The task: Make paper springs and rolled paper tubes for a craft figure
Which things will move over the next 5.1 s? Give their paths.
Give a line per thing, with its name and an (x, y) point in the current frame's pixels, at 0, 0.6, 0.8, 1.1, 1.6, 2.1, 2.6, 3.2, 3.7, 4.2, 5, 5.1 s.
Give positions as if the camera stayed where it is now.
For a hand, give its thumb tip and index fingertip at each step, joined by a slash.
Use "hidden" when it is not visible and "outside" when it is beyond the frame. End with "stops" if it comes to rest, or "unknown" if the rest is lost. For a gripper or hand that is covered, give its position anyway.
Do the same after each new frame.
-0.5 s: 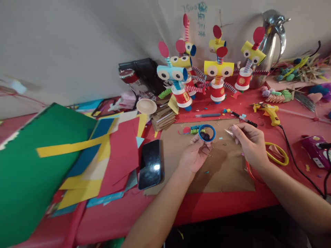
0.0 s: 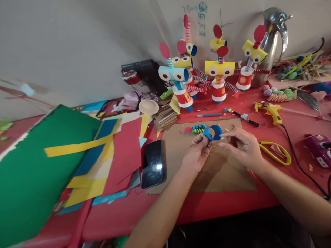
blue paper tube: (213, 133) (216, 135) (215, 134) (218, 131) (217, 133) (213, 132) (215, 133) (218, 140) stops
left hand: (212, 137)/(206, 138) (216, 138)/(210, 140) (216, 139)/(210, 139) (217, 139)/(212, 136) (215, 137)/(212, 139) (211, 137)/(204, 140) (213, 138)/(207, 139) (203, 138)/(190, 126) (217, 151)/(218, 132) (218, 149)/(222, 139) (221, 149)/(221, 141) (221, 148)/(221, 141)
right hand: (218, 144)/(218, 139) (220, 140)/(217, 144) (221, 139)/(218, 144) (225, 134)/(223, 138) (224, 135)/(222, 140) (228, 133)/(224, 138) (226, 137)/(227, 137) (221, 142)/(218, 148) (220, 145)/(217, 151) (220, 145)/(217, 148) (226, 147)/(220, 142) (226, 147)/(219, 142)

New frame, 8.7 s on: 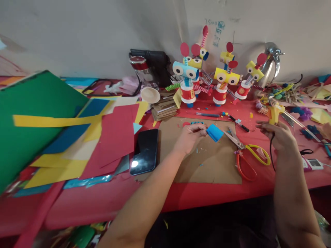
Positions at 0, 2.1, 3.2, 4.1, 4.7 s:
blue paper tube: (215, 133) (213, 153) (214, 149) (211, 126) (218, 129)
yellow hot glue gun: (275, 112) hidden hidden (260, 129) (260, 129)
left hand: (209, 132)/(205, 133) (212, 147)/(209, 150) (211, 144)/(208, 145) (205, 128)/(201, 130) (210, 134)/(209, 135)

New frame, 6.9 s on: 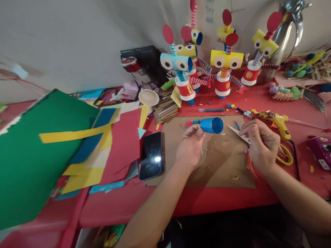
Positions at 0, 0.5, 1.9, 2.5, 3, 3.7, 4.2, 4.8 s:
blue paper tube: (212, 125) (220, 129) (216, 131) (219, 140) (218, 130) (222, 129) (219, 137) (214, 138)
left hand: (205, 126)/(200, 131) (214, 133)/(211, 134) (213, 133)/(206, 133) (218, 141)/(212, 135) (216, 134)/(212, 136) (221, 137)/(214, 126) (227, 142)/(225, 129) (226, 141)/(219, 132)
right hand: (244, 126)/(238, 134) (221, 135)/(222, 136) (237, 142)/(237, 139) (226, 150)/(222, 161) (223, 135)/(221, 140) (224, 131)/(227, 138) (224, 131)/(223, 133) (226, 129)/(223, 126)

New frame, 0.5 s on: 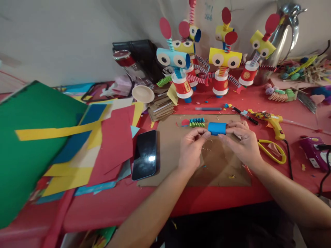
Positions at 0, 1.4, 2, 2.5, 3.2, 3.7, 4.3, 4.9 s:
blue paper tube: (217, 128) (213, 130) (216, 139) (215, 130) (219, 128) (215, 136) (211, 137) (221, 130)
left hand: (211, 132)/(208, 133) (210, 132)/(203, 132) (215, 139)/(209, 134) (213, 133)/(209, 135) (218, 136)/(211, 124) (224, 141)/(222, 128) (223, 140)/(216, 131) (218, 134)/(214, 135)
right hand: (218, 134)/(218, 135) (234, 141)/(234, 138) (223, 149)/(218, 160) (220, 134)/(218, 139) (221, 130)/(224, 137) (221, 130)/(219, 132) (223, 128)/(220, 125) (221, 134)/(224, 122)

